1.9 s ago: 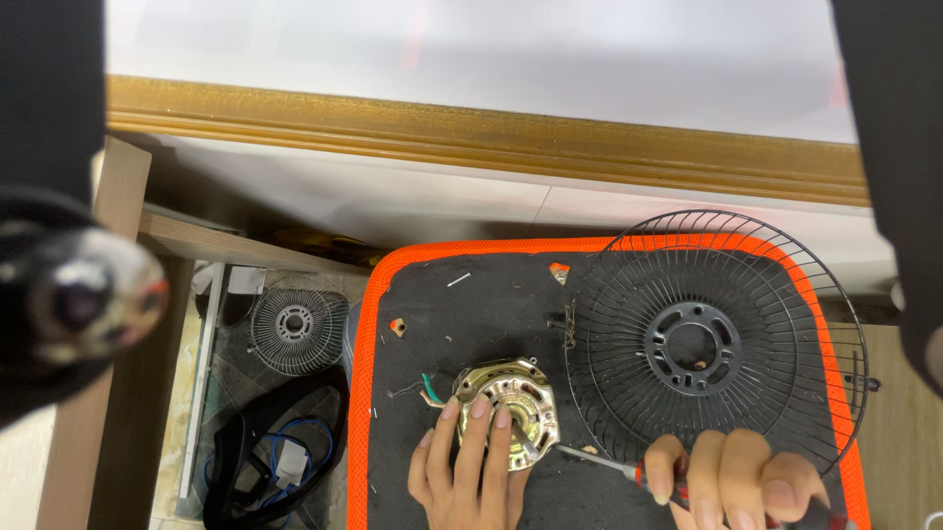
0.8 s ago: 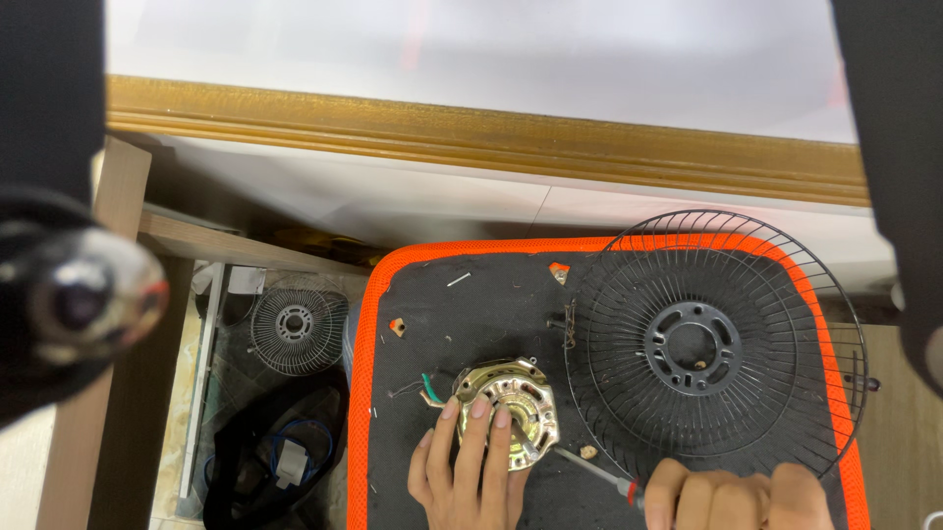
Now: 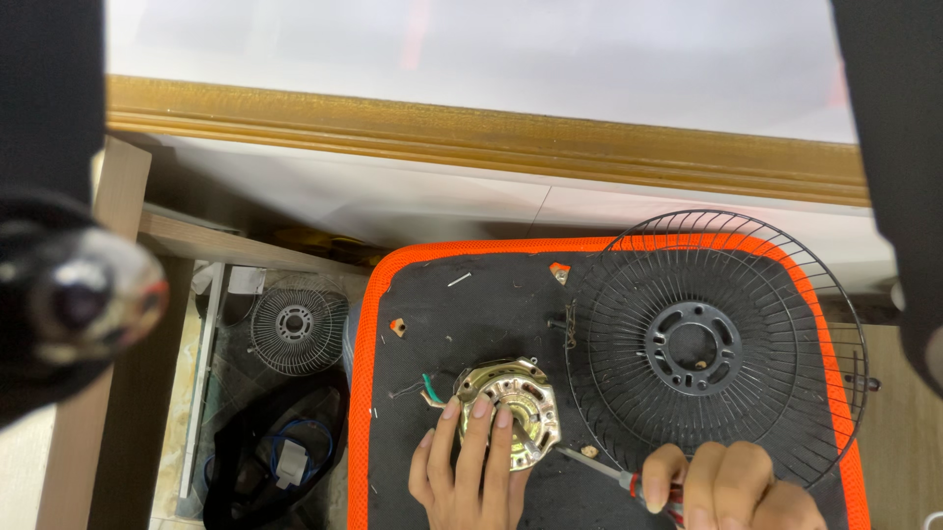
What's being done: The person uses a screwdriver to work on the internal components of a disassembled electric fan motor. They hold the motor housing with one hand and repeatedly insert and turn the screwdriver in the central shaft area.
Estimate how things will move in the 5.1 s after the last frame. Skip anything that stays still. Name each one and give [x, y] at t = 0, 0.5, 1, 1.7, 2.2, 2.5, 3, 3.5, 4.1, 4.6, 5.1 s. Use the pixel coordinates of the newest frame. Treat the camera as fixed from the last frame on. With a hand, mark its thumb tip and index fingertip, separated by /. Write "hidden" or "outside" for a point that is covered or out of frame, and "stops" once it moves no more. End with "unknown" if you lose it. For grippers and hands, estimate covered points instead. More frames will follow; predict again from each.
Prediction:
brass-colored fan motor: [507, 415] [506, 415] [507, 415] [506, 415] [506, 415] [506, 415] [506, 415] [508, 415] [495, 392] stops
red and black screwdriver: [675, 501] [686, 492] [694, 490] [682, 495] [676, 496] [671, 503] [656, 503] [661, 502] [639, 497] stops
left hand: [523, 449]/[501, 416] [523, 452]/[502, 416] [532, 452]/[501, 415] [529, 454]/[503, 415] [529, 454]/[503, 413] [529, 453]/[503, 413] [533, 452]/[504, 410] [528, 446]/[503, 405] [525, 434]/[485, 388] stops
right hand: [688, 455]/[707, 479] [829, 513]/[774, 526] [824, 516]/[789, 515] [815, 522]/[778, 529] [799, 524]/outside [715, 515]/[716, 526] [680, 464]/[713, 500] [699, 470]/[724, 512] [653, 472]/[675, 497] outside [588, 490]/[597, 458]

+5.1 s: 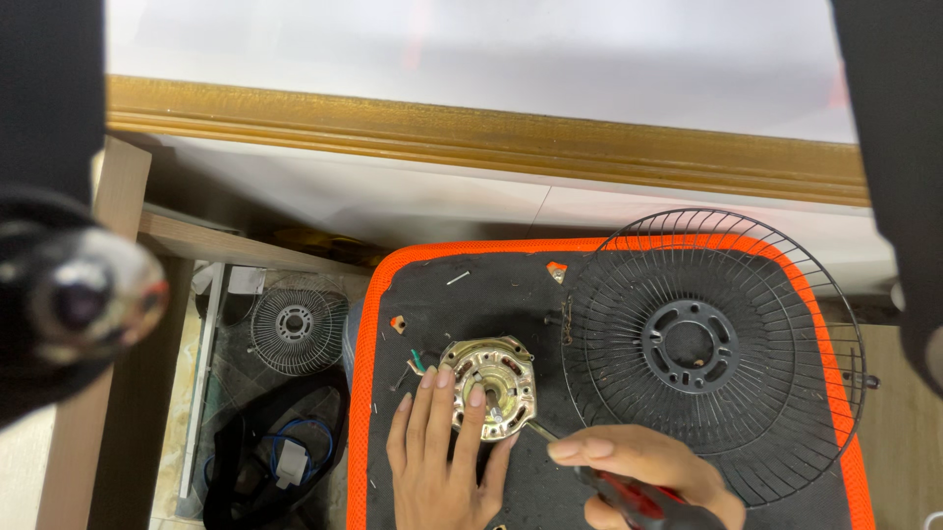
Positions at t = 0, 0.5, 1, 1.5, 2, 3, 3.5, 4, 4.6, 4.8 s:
brass-colored fan motor: [488, 389] [491, 389] [499, 356] [523, 342] [530, 350] [520, 361] [503, 405] stops
red and black screwdriver: [625, 492] [620, 491] [656, 432] [657, 452] [673, 455] [676, 471] [616, 502] [611, 500] [639, 490] [653, 494]
left hand: [508, 440]/[474, 389] [505, 438]/[477, 390] [502, 399]/[488, 350] [536, 385]/[514, 336] [524, 394]/[502, 325] [543, 397]/[480, 336] [517, 446]/[490, 356] [526, 448]/[489, 359] [536, 459]/[487, 353] [540, 474]/[483, 360]
right hand: [579, 488]/[587, 456] [651, 518]/[668, 470] [655, 466]/[678, 434] [635, 471]/[681, 458] [667, 461]/[705, 447] [674, 481]/[692, 457] [686, 526]/[693, 497] outside/[706, 512] outside/[712, 505] outside/[727, 500]

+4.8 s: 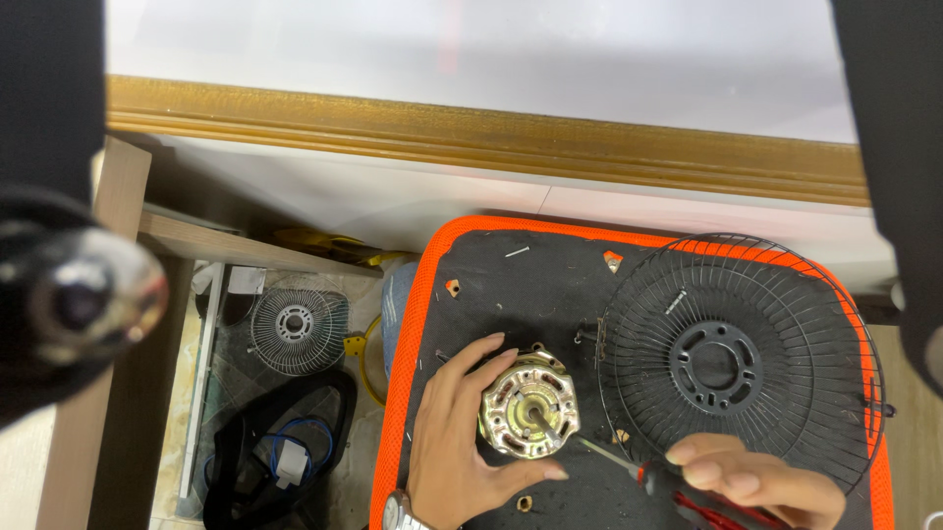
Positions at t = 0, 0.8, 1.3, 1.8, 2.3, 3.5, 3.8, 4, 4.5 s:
brass-colored fan motor: [529, 405] [530, 403] [530, 402] [522, 407] [525, 386] [539, 390] [537, 388] [539, 389] [556, 397]
red and black screwdriver: [675, 492] [652, 494] [654, 491] [636, 498] [599, 492] [693, 500] [643, 497] [641, 498] [674, 498]
left hand: [564, 470]/[505, 356] [532, 443]/[538, 380] [533, 443]/[539, 383] [535, 441]/[529, 384] [545, 421]/[532, 356] [551, 428]/[544, 381] [555, 422]/[537, 378] [559, 424]/[540, 378] [553, 437]/[563, 367]
right hand: outside/[751, 497] outside/[732, 500] outside/[734, 507] outside/[707, 504] [643, 526]/[644, 510] [711, 528]/[750, 481] outside/[716, 516] outside outside/[760, 516]

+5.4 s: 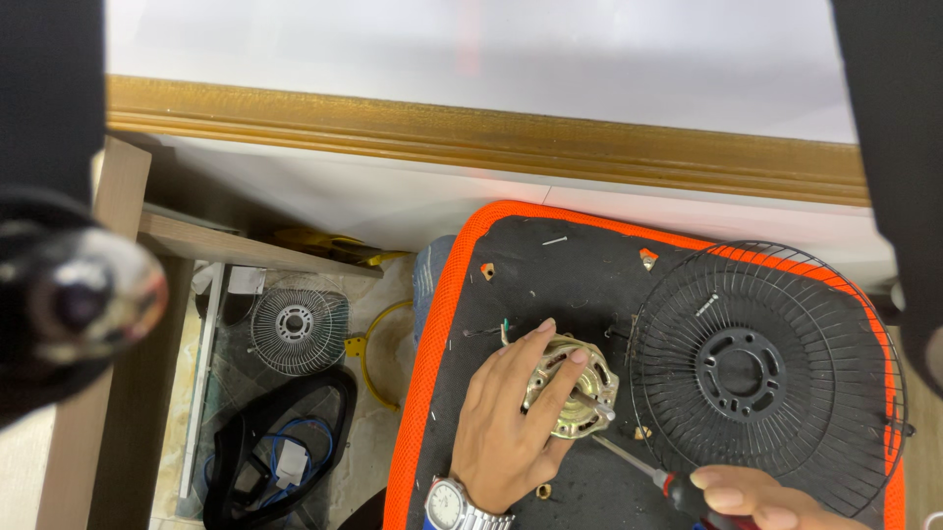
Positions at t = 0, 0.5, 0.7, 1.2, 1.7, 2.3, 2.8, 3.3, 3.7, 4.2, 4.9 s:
red and black screwdriver: [687, 493] [705, 496] [716, 488] [724, 490] [727, 489] [718, 488] [730, 486] [724, 490] [712, 495] [722, 492] [733, 485]
right hand: outside/[798, 509] outside/[796, 501] outside/[811, 496] outside/[828, 488] [811, 509]/[806, 473] outside/[799, 486] [810, 518]/[808, 478] [866, 513]/[809, 482] outside/[807, 498] outside/[800, 495] [838, 508]/[802, 481]

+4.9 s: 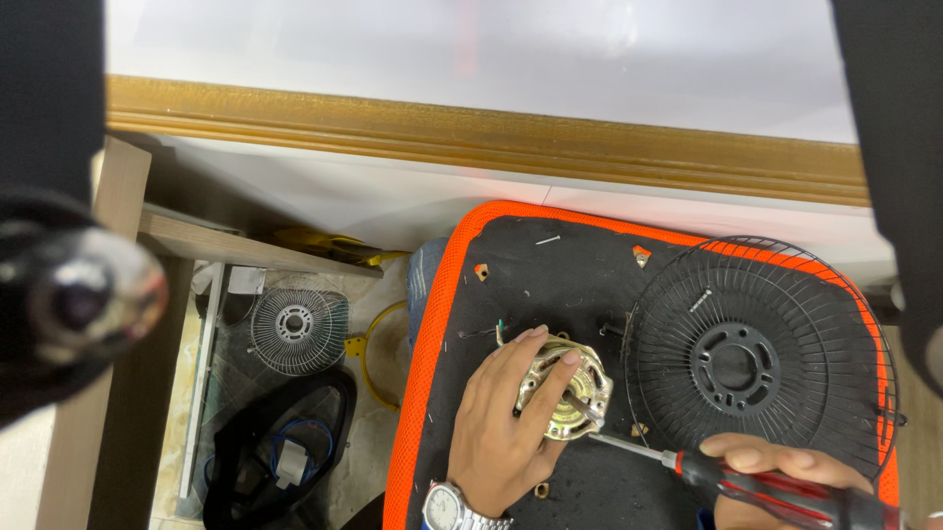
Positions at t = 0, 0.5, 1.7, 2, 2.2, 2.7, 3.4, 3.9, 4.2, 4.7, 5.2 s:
red and black screwdriver: [731, 481] [729, 484] [720, 486] [709, 491] [709, 491] [719, 489] [723, 487] [710, 495] [726, 487] [703, 497] [703, 496]
right hand: [835, 503]/[799, 477] [844, 480]/[846, 489] [827, 511]/[794, 472] [812, 523]/[802, 494] [816, 529]/[809, 491] [830, 525]/[808, 476] outside/[813, 482] outside/[803, 501] [819, 510]/[822, 476] [796, 528]/[805, 493] [776, 529]/[804, 501]

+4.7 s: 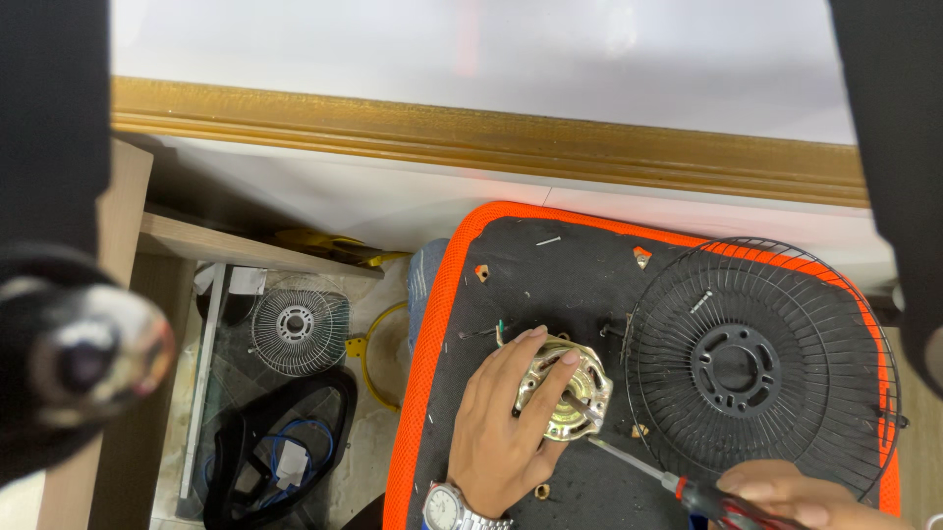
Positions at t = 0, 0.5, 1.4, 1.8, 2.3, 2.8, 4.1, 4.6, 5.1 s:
red and black screwdriver: [700, 498] [700, 497] [706, 493] [691, 500] [706, 494] [708, 494] [706, 497] [696, 499] [724, 493]
right hand: [792, 528]/[802, 494] outside/[801, 501] outside/[796, 499] outside/[799, 507] outside/[785, 492] [798, 528]/[797, 498] [792, 524]/[800, 496] outside/[805, 514] outside/[805, 495]

